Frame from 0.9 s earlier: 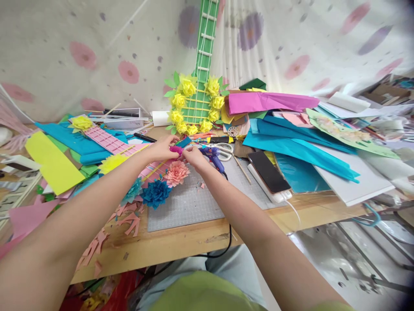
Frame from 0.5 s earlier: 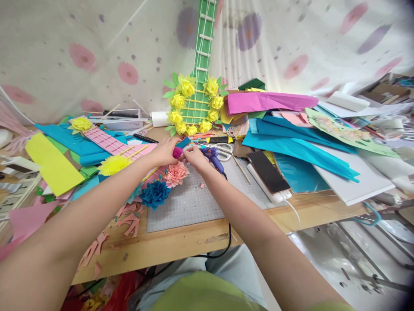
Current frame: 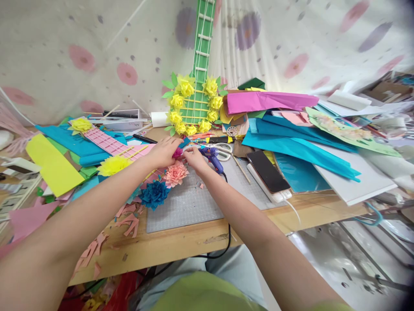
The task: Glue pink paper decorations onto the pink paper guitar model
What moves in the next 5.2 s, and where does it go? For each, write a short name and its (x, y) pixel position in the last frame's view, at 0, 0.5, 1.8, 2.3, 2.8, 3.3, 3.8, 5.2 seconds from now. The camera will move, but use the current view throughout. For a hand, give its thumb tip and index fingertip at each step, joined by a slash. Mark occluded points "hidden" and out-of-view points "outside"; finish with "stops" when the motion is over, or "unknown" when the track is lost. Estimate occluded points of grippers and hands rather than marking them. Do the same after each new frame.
blue hot glue gun: (212, 155) (212, 155) (212, 155) (212, 155) (212, 155) (211, 153) (211, 154) (193, 157)
left hand: (174, 160)/(183, 143) (173, 158)/(182, 144) (173, 159)/(182, 142) (164, 144)/(169, 129) (141, 134)/(141, 139) (151, 153)/(148, 149) (154, 156)/(149, 158) (167, 163)/(164, 164)
right hand: (183, 155)/(186, 152) (183, 155)/(185, 152) (183, 156)/(184, 152) (186, 157)/(186, 152) (218, 153)/(217, 151) (209, 155)/(216, 152) (206, 158)/(212, 157) (185, 165)/(188, 165)

